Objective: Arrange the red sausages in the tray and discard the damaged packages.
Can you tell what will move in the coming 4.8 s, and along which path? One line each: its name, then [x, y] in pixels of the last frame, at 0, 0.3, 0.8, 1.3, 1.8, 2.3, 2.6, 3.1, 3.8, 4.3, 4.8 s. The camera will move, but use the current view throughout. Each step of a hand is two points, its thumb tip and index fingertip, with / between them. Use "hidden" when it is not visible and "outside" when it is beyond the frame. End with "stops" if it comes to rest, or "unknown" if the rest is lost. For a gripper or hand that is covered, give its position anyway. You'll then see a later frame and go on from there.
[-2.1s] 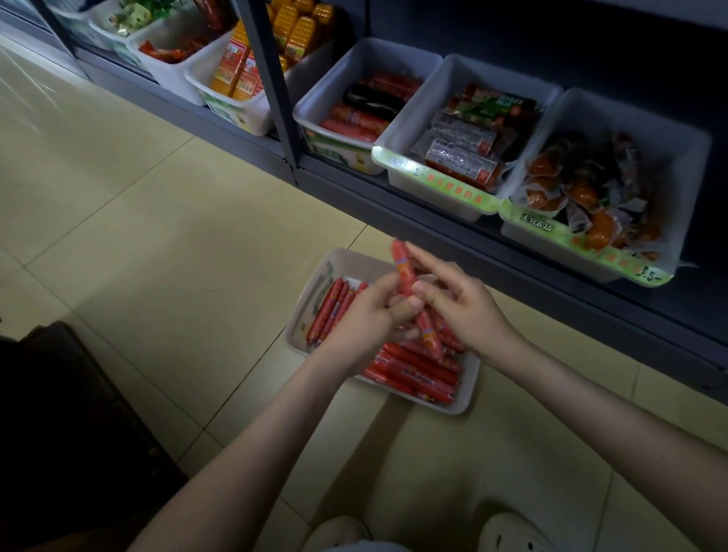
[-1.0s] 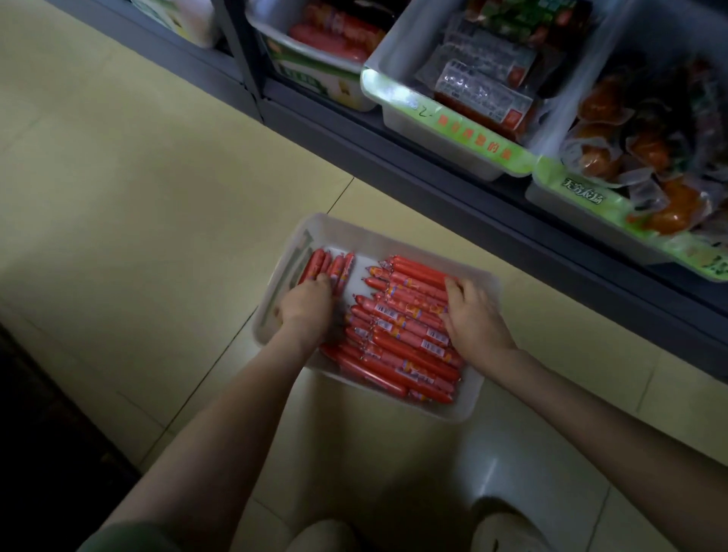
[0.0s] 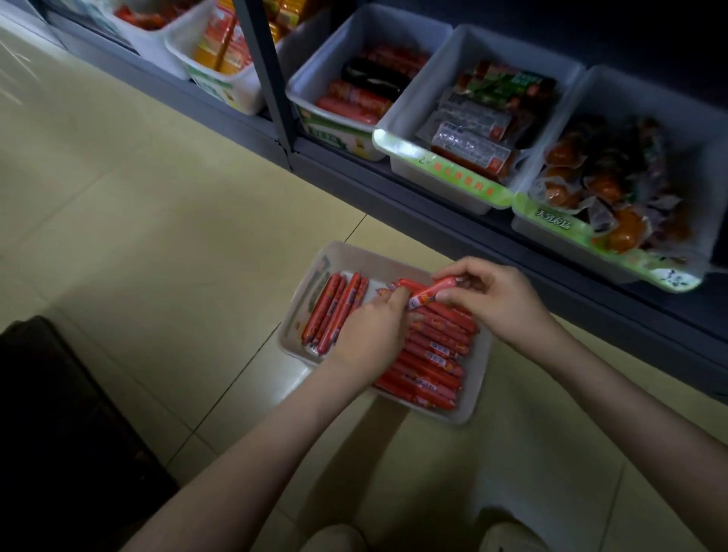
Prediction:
red wrapped sausage: [414, 300] [415, 307] [399, 291] [402, 285] [399, 285] [417, 289] [421, 293] [397, 299] outside hidden hidden
left hand: [416, 304]/[405, 295] [422, 309]/[421, 295] [401, 288]/[391, 267] [404, 277]/[394, 264] [399, 275]/[396, 263] [421, 282]/[428, 283] [420, 287]/[430, 323] [399, 269]/[419, 314] outside unknown
right hand: [433, 295]/[431, 279] [440, 309]/[453, 293] [462, 287]/[452, 282] [449, 280]/[451, 279] [465, 272]/[440, 265] [458, 269]/[450, 255] [475, 255]/[454, 262] [453, 230]/[418, 248] outside unknown

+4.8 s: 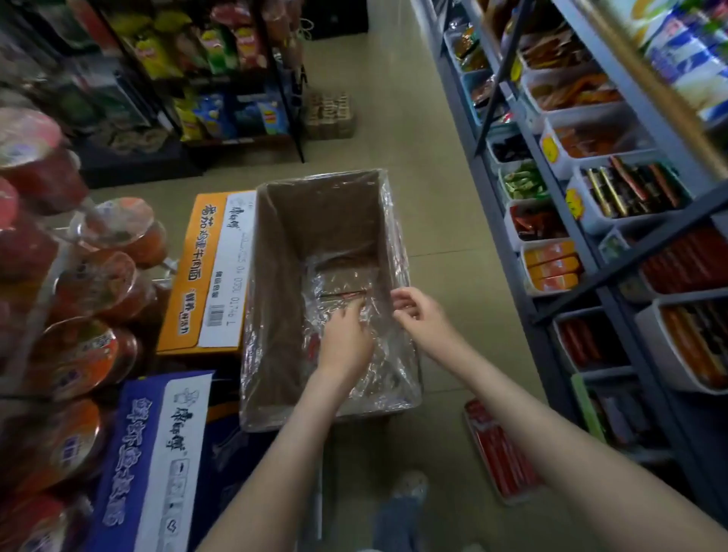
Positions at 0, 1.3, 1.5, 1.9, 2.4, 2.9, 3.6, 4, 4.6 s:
red wrapped sausage: hidden hidden [526, 454] [526, 454] [516, 436] [528, 448] [528, 450] [520, 434] [500, 410]
left hand: [358, 321]/[360, 296] [516, 451]/[525, 446] [525, 456]/[524, 453] [524, 456]/[531, 459] [518, 429]/[523, 440] [528, 455]/[528, 441] [531, 446]/[536, 454] [523, 427]/[526, 435] [498, 406]/[503, 399]
right hand: [395, 314]/[388, 297] [523, 463]/[530, 460] [526, 458]/[529, 454] [545, 453]/[542, 453] [521, 447]/[521, 434] [543, 451]/[543, 452] [531, 448]/[532, 438] [519, 448]/[523, 436] [526, 456]/[534, 448]

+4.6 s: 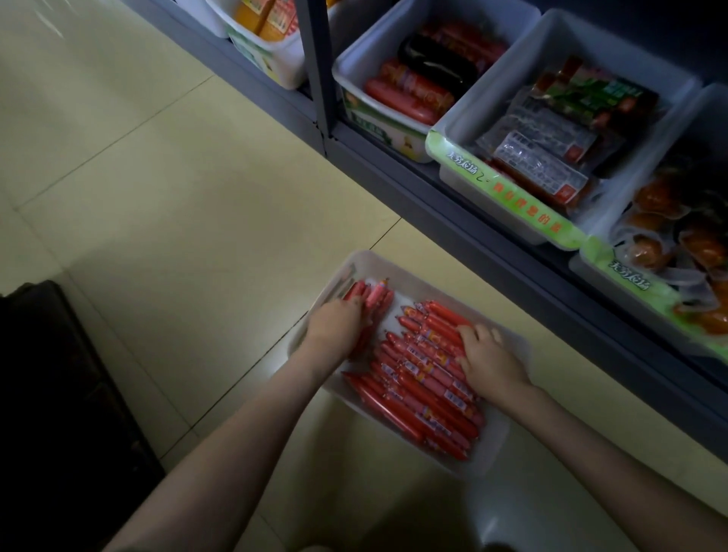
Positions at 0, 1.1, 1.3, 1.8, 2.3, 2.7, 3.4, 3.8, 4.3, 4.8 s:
red wrapped sausage: hidden [456, 387] [462, 398] [439, 362] [463, 378] [454, 363] [418, 333] [424, 331] [367, 301] [358, 309]
left hand: [357, 305]/[359, 287] [456, 386]/[458, 372] [461, 408]/[470, 418] [443, 350]/[463, 357] [439, 330]/[436, 317] [464, 345]/[481, 361] [407, 314]/[424, 324] [403, 310]/[420, 315] [364, 296]/[360, 283] [376, 315]/[361, 299]
right hand: [455, 351]/[459, 327] [479, 383]/[475, 370] [492, 355]/[487, 348] [452, 362]/[431, 333] [481, 332]/[463, 330] [459, 300]/[460, 300] [444, 353]/[442, 343] [444, 344]/[441, 352] [481, 347]/[475, 325] [479, 355]/[483, 350]

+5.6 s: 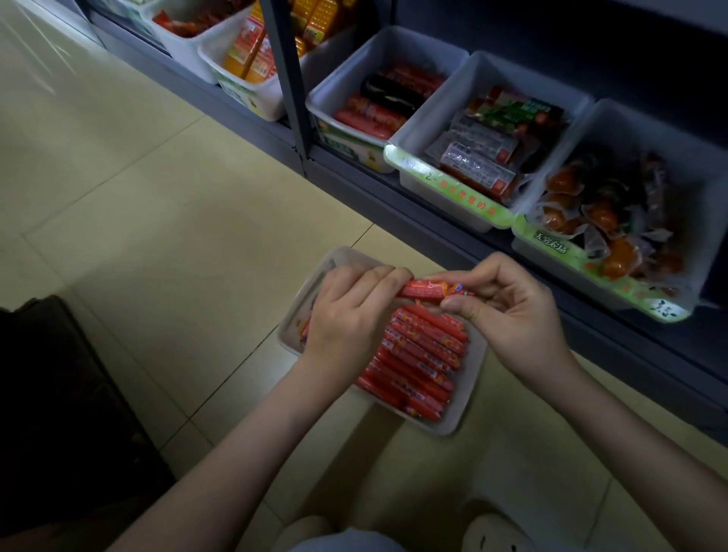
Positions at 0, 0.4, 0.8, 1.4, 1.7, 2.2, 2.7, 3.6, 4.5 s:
red wrapped sausage: [409, 289] [408, 280] [389, 248] hidden hidden hidden hidden hidden hidden
red wrapped sausage: hidden hidden hidden hidden hidden hidden hidden [412, 329] [394, 301]
left hand: [408, 284]/[402, 270] [410, 276]/[400, 262] [384, 250]/[375, 236] unknown
right hand: [443, 305]/[452, 287] [460, 269]/[453, 260] [434, 232]/[430, 227] unknown

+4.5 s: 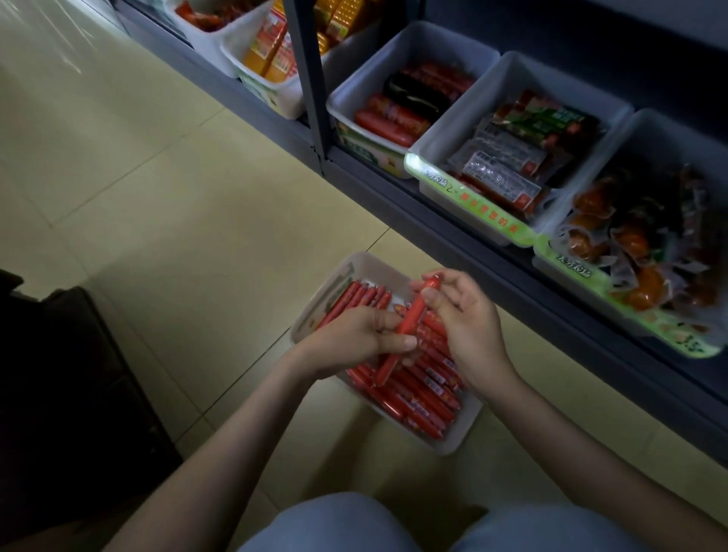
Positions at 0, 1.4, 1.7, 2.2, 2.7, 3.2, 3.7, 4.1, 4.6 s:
red wrapped sausage: [407, 330] [389, 326] [341, 303] [336, 308] [336, 308] hidden hidden hidden hidden
red wrapped sausage: hidden hidden hidden [426, 326] [415, 323] [413, 324] [394, 305] [427, 310] [370, 292]
left hand: [417, 338]/[417, 351] [391, 317]/[423, 333] [347, 307]/[338, 316] [394, 305]/[390, 285] [427, 333]/[427, 327] [426, 332]/[425, 323] [393, 280]/[412, 290] [423, 314]/[435, 316] [378, 293]/[377, 302]
right hand: [422, 290]/[422, 275] [401, 302]/[382, 291] [431, 354]/[443, 332] [437, 333]/[441, 326] [430, 310]/[431, 292] [433, 317]/[444, 310] [409, 340]/[392, 306] [435, 290]/[432, 281] [430, 321]/[429, 290]

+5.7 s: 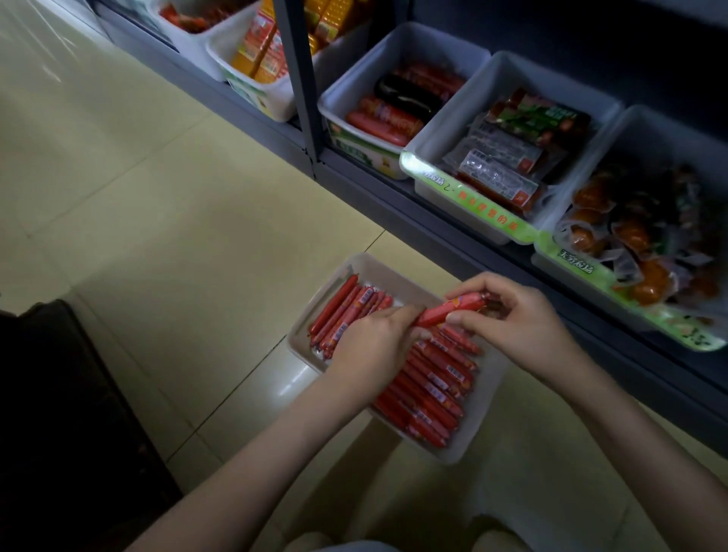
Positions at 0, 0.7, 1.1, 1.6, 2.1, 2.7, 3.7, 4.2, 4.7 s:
red wrapped sausage: [432, 316] [411, 298] [430, 335] [379, 311] [339, 298] [331, 309] stops
red wrapped sausage: hidden hidden hidden hidden [422, 358] [417, 318] [414, 316] [420, 332] [430, 326]
left hand: [434, 331]/[427, 320] [410, 281]/[446, 299] [441, 328]/[453, 296] [386, 318]/[382, 316] [343, 300]/[341, 290] [426, 326]/[424, 315] [406, 302]/[419, 304] [415, 333]/[402, 305] [431, 350]/[431, 346]
right hand: [445, 318]/[447, 301] [430, 358]/[419, 290] [437, 324]/[432, 295] [445, 326]/[438, 302] [425, 377]/[435, 374] [415, 326]/[425, 311] [420, 358]/[405, 309] [422, 345]/[415, 318] [426, 321]/[441, 291]

